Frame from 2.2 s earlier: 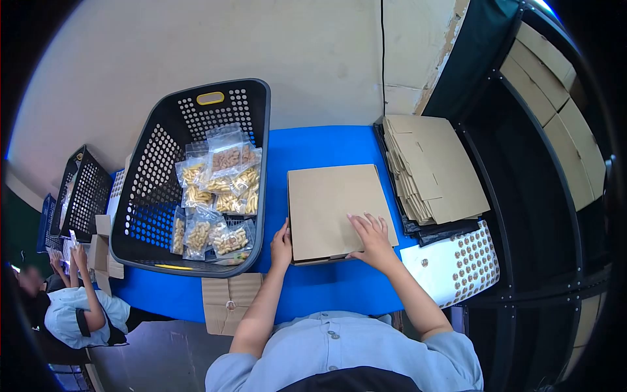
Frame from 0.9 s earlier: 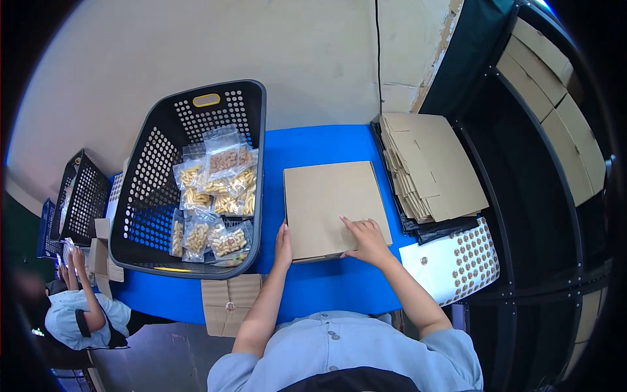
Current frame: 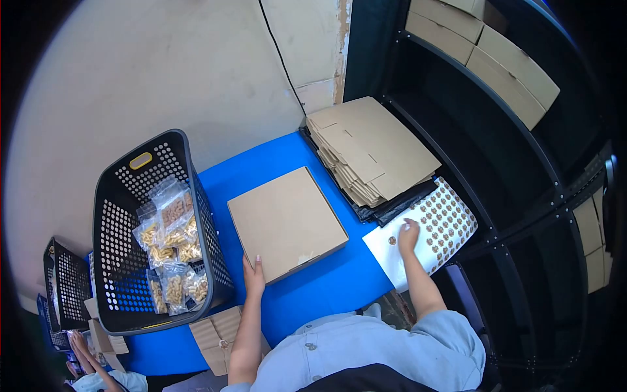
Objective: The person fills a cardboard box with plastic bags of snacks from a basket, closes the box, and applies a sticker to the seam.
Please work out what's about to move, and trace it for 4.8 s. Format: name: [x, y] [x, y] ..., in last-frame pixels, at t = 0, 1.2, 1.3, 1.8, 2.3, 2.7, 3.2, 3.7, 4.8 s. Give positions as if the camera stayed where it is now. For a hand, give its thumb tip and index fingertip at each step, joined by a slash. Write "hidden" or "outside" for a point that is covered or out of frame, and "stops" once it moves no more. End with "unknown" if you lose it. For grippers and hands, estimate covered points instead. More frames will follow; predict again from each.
small round sticker: hidden hidden hidden [380, 208] [303, 262] [307, 266] [306, 271] [308, 272] [303, 261]
right hand: [404, 225]/[405, 219] [411, 210]/[413, 208] [410, 209]/[413, 207] [381, 214]/[383, 213] [314, 269]/[315, 260] [313, 266]/[309, 271] [312, 272]/[309, 272] [311, 271]/[309, 274] [305, 261]/[307, 268]

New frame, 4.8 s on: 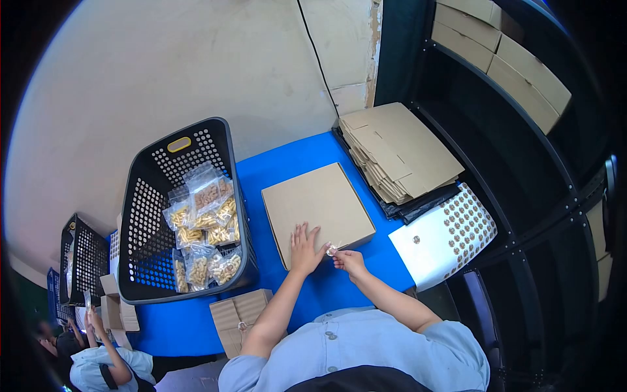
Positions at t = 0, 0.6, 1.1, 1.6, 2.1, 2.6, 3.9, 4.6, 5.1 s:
right hand: [333, 250]/[334, 256] [333, 251]/[334, 257] [335, 252]/[335, 257] [346, 249]/[343, 257] [331, 246]/[333, 260] [332, 248]/[328, 262] [328, 248]/[328, 261] [333, 244]/[331, 260] [333, 242]/[336, 254]

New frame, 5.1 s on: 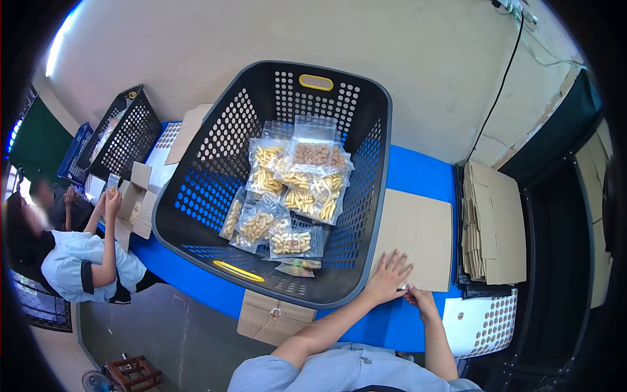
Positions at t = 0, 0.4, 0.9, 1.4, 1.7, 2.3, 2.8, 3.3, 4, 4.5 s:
right hand: [412, 284]/[405, 294] [418, 281]/[411, 292] [417, 281]/[410, 290] [416, 285]/[408, 295] [409, 284]/[402, 293] [413, 298]/[412, 288] [410, 308]/[424, 292] [404, 322]/[417, 306] [391, 329]/[407, 311] [393, 324]/[402, 306]

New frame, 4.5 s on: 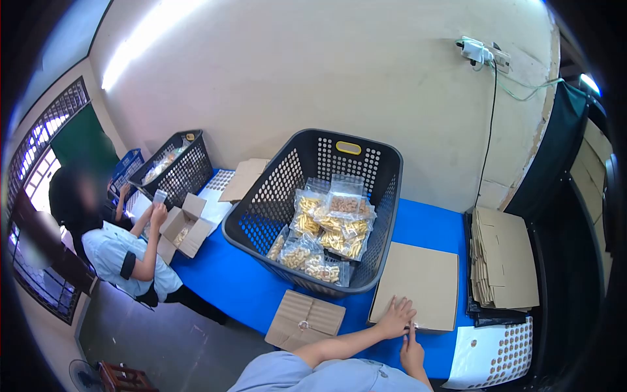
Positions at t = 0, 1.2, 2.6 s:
square brown cardboard box: [418, 286] [414, 288] [484, 282]
small round sticker: [414, 325] [414, 325] [413, 380]
left hand: [410, 328]/[413, 309] [388, 314]/[375, 295] [418, 335]/[421, 269]
right hand: [406, 340]/[414, 323] [444, 317]/[449, 312] outside/[500, 375]

